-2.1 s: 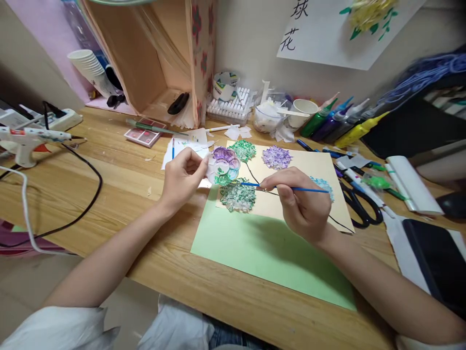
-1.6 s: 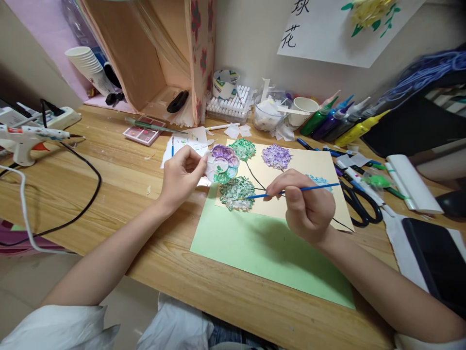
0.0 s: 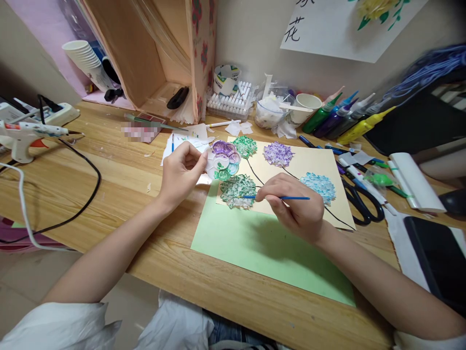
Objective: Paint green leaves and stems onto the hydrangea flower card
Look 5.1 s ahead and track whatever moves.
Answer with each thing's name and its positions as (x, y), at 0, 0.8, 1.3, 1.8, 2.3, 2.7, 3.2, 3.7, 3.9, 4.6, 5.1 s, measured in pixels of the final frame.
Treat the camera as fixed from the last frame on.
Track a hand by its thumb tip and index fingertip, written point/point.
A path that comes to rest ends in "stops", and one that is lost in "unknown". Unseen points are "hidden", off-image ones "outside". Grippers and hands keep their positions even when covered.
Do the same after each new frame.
thin blue paintbrush: (271, 197) (271, 201) (287, 199) (275, 197) (276, 199) (295, 201) (279, 189) (276, 176) (286, 166) (287, 187) (273, 196)
right hand: (267, 198)/(257, 204) (266, 202)/(255, 207) (280, 199)/(266, 206) (270, 196)/(262, 204) (272, 200)/(263, 206) (288, 199)/(268, 203) (276, 190)/(262, 191) (280, 176)/(264, 183) (301, 157)/(279, 168) (277, 185)/(269, 194) (268, 196)/(263, 205)

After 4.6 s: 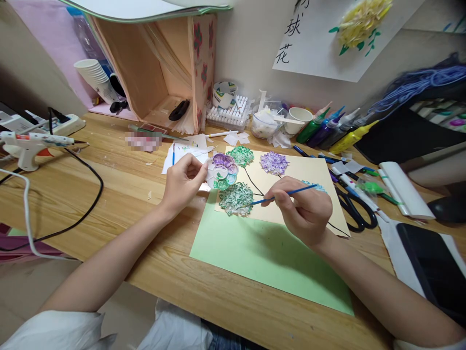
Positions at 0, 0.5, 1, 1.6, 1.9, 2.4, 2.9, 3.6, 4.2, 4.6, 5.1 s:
thin blue paintbrush: (280, 195) (268, 204) (277, 195) (300, 196) (272, 207) (283, 209) (271, 209) (278, 206) (298, 203) (274, 195) (297, 213)
right hand: (272, 193)/(264, 201) (263, 204)/(259, 212) (271, 195)/(261, 195) (301, 192)/(281, 201) (269, 205)/(261, 214) (277, 207)/(265, 214) (267, 208)/(261, 216) (271, 206)/(262, 213) (291, 204)/(273, 202) (272, 197)/(259, 199) (306, 211)/(302, 211)

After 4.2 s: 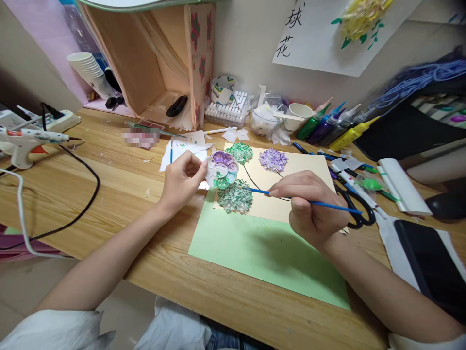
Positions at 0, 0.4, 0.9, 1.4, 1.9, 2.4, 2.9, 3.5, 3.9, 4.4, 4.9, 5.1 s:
thin blue paintbrush: (297, 200) (273, 192) (296, 210) (296, 226) (296, 226) (294, 223) (296, 220) (300, 227) (303, 235) (292, 220) (282, 217) (281, 216)
small paint palette with purple and green paint: (222, 170) (222, 170) (221, 169) (220, 168) (221, 169) (220, 169) (220, 168) (221, 169) (220, 169) (225, 171) (236, 171) (239, 171)
left hand: (210, 164)/(201, 171) (210, 164)/(201, 171) (209, 163)/(201, 169) (209, 163)/(201, 168) (209, 164)/(201, 169) (209, 164)/(201, 169) (208, 163)/(201, 169) (210, 164)/(201, 169) (210, 164)/(201, 169) (212, 166)/(204, 172) (219, 176)/(217, 179) (221, 176)/(220, 179)
right hand: (290, 201)/(272, 199) (270, 194)/(257, 196) (305, 208)/(301, 208) (294, 225)/(294, 227) (294, 225)/(293, 226) (295, 222)/(294, 224) (300, 217)/(297, 221) (304, 227)/(297, 231) (303, 232)/(295, 238) (297, 229)/(286, 220) (286, 226)/(273, 213) (286, 226)/(272, 213)

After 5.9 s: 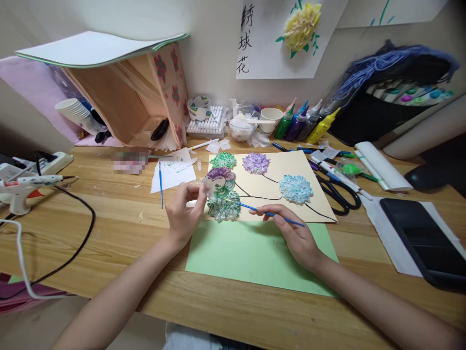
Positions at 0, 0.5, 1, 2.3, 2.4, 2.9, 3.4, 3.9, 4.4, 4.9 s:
thin blue paintbrush: (265, 213) (265, 214) (263, 217) (285, 223) (284, 225) (280, 230) (281, 232) (290, 237) stops
small paint palette with purple and green paint: (220, 182) (221, 184) (223, 184) (195, 174) stops
left hand: (204, 189)/(203, 192) (206, 191)/(206, 194) (208, 193)/(211, 196) (182, 173)/(178, 181) stops
right hand: (274, 215)/(258, 211) (272, 219)/(256, 214) (272, 224)/(256, 217) (293, 220)/(277, 228) (291, 222)/(275, 229) (283, 230)/(269, 235) (285, 232)/(271, 235) (293, 237)/(279, 240) (294, 236)/(279, 239) (291, 238)/(276, 243)

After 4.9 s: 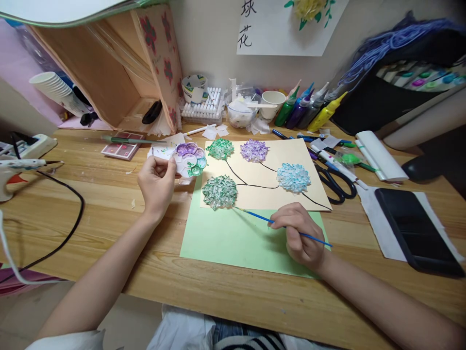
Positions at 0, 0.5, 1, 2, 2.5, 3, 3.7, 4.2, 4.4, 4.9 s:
thin blue paintbrush: (283, 227) (273, 209) (266, 200) (286, 189) (316, 166) (370, 165) (285, 202) (290, 204) (293, 199) (288, 190)
small paint palette with purple and green paint: (190, 160) (213, 163) (224, 165) (174, 160) (169, 168) (162, 172) stops
cream hydrangea flower card: (256, 174) (256, 174) (256, 174) (256, 174) (256, 174) (267, 173) (240, 168) (244, 161) stops
left hand: (176, 158)/(170, 168) (199, 172)/(195, 178) (206, 179)/(206, 183) (165, 163)/(161, 171) (180, 161)/(180, 172) (219, 169)/(208, 169) (197, 170)/(186, 171) (204, 158)/(198, 160) (207, 153)/(200, 156) (131, 108)/(177, 119)
right hand: (287, 225)/(270, 230) (282, 217)/(266, 210) (274, 210)/(259, 203) (299, 187)/(284, 189) (340, 167)/(323, 167) (411, 168)/(391, 164) (304, 199)/(291, 203) (306, 205)/(292, 208) (307, 202)/(296, 203) (303, 192)/(289, 192)

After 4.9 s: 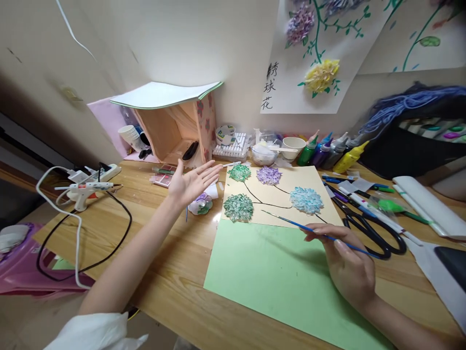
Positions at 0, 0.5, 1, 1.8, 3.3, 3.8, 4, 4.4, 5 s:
thin blue paintbrush: (316, 232) (296, 218) (297, 235) (291, 229) (299, 233) (241, 216) (243, 215) (252, 213) (255, 223)
small paint palette with purple and green paint: (201, 204) (201, 204) (201, 204) (201, 204) (201, 204) (206, 197) stops
left hand: (186, 154)/(215, 161) (172, 170)/(172, 186) (212, 196)/(213, 212) (207, 192)/(207, 202) (198, 200)/(195, 199) (203, 192)/(200, 192) stops
right hand: (333, 237)/(318, 235) (296, 215)/(292, 219) (294, 234)/(286, 237) (288, 228)/(280, 231) (297, 231)/(284, 232) (241, 219)/(229, 215) (243, 217)/(231, 216) (252, 213)/(240, 215) (254, 223)/(241, 223)

